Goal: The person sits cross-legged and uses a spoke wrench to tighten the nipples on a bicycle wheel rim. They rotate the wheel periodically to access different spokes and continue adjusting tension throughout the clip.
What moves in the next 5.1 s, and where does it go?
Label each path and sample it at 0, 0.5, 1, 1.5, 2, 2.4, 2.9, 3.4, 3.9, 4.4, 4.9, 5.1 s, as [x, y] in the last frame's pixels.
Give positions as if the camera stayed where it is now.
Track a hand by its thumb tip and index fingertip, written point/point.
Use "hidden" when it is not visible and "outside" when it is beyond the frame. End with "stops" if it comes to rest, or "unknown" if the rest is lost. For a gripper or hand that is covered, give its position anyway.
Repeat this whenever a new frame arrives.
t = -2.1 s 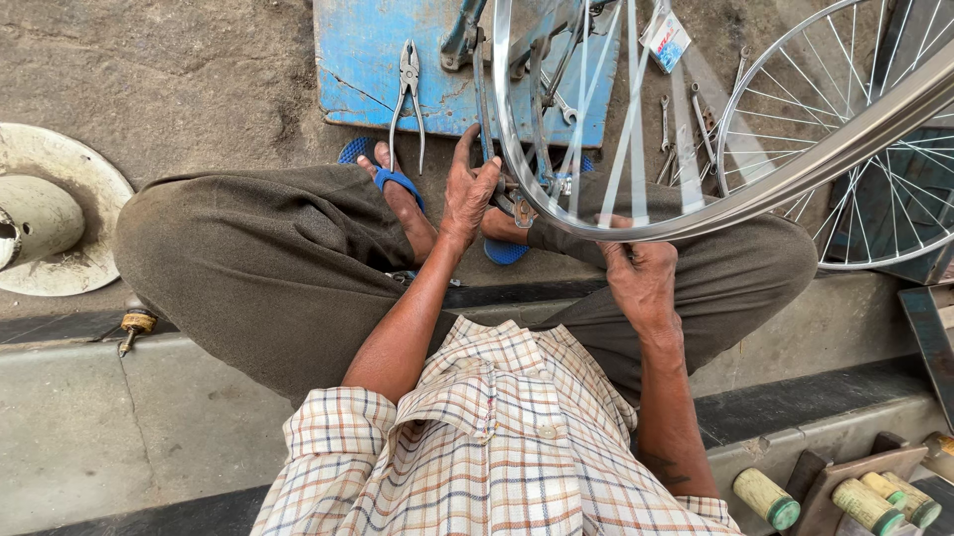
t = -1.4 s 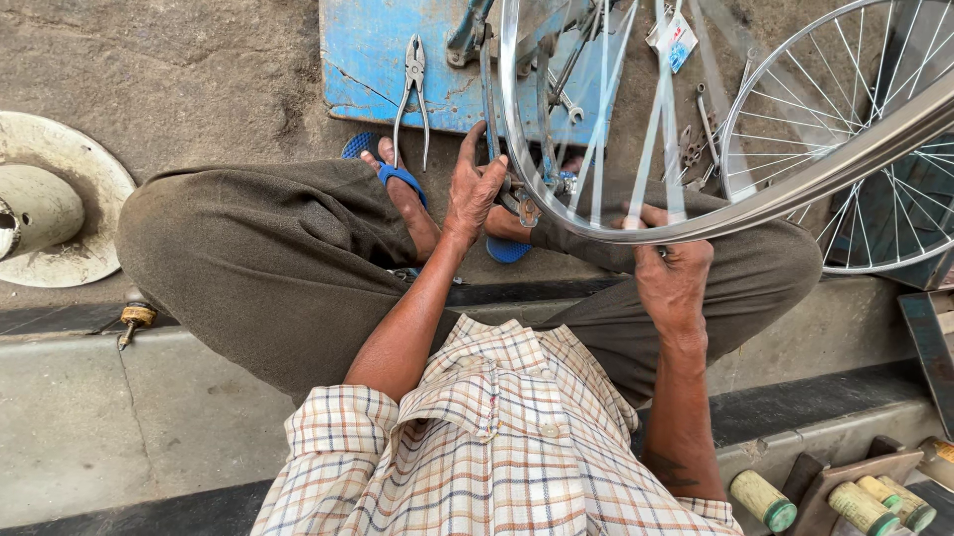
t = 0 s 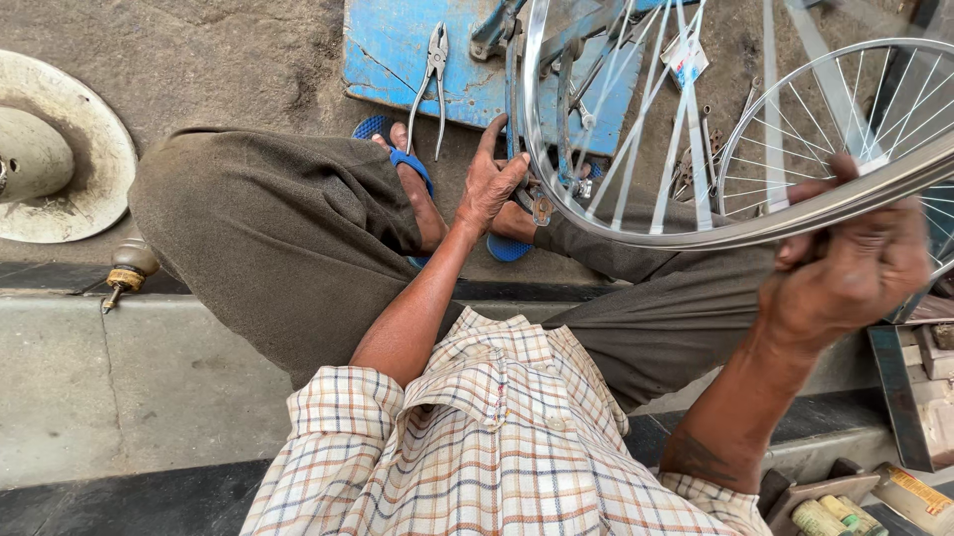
silver spoked bicycle wheel: [715, 112] [727, 100] [737, 91] [734, 100] [709, 126] [712, 124] [720, 126] [723, 124] [726, 122] [725, 118] [741, 116] [769, 121]

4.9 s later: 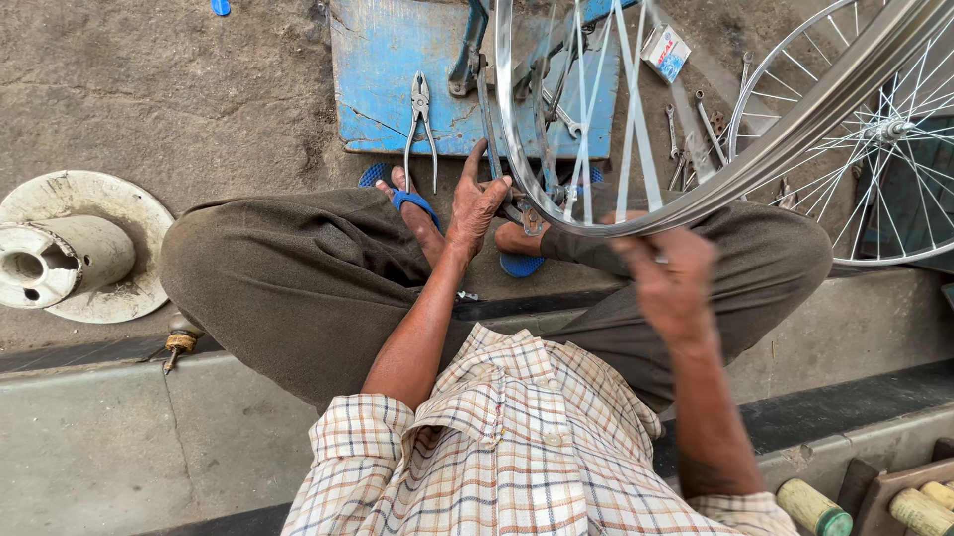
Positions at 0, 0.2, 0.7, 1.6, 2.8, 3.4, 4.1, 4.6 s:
small round metal spoke wrench: hidden hidden hidden hidden [553, 156] [542, 181] [553, 174] [552, 180]
left hand: [512, 182]/[479, 143] [511, 182]/[479, 144] [511, 180]/[479, 142] [506, 172]/[472, 138] [572, 114]/[551, 76] [568, 114]/[547, 74] [569, 123]/[547, 87] [569, 123]/[545, 89]
right hand: [628, 224]/[618, 216] [787, 215]/[795, 170] [820, 116]/[809, 79] [601, 235]/[599, 212] [562, 153]/[569, 136] [550, 180]/[552, 170] [562, 159]/[560, 152] [553, 174]/[556, 160]

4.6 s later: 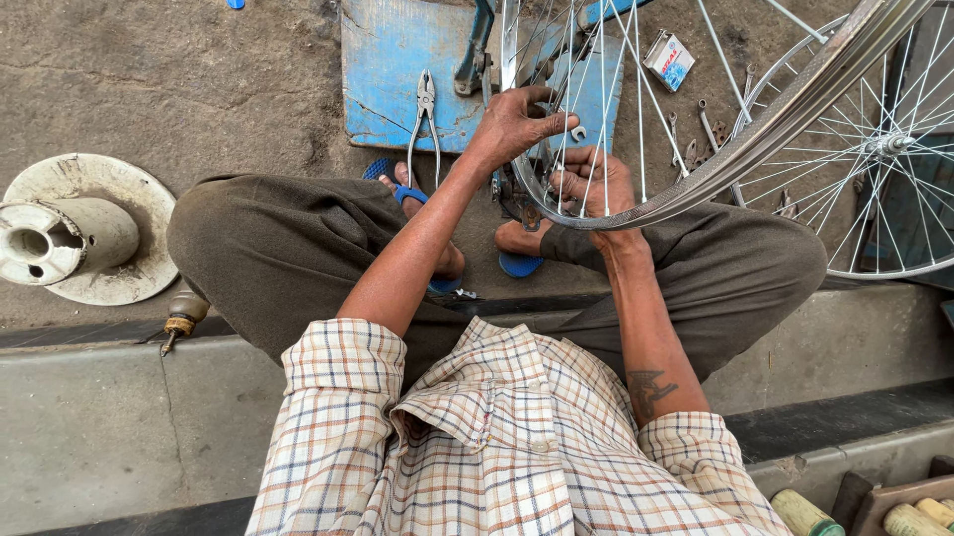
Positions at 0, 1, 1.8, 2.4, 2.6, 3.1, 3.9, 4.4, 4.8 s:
small round metal spoke wrench: [553, 180] [546, 175] [556, 170] [555, 151] [558, 147] [555, 153] [548, 172] stops
left hand: [571, 126]/[549, 94] [568, 126]/[546, 92] [568, 127]/[545, 92] [554, 106]/[541, 106] [548, 123]/[538, 143] [548, 130]/[544, 133] [554, 154]/[556, 134] [557, 150]/[558, 139] [542, 159]/[553, 144]
right hand: [554, 174]/[558, 161] [551, 168]/[550, 157] [570, 164]/[567, 150] [562, 161]/[573, 133] [571, 158]/[577, 138] [568, 157]/[576, 135] [549, 186]/[558, 154] [561, 171]/[566, 144] [552, 177]/[553, 157]

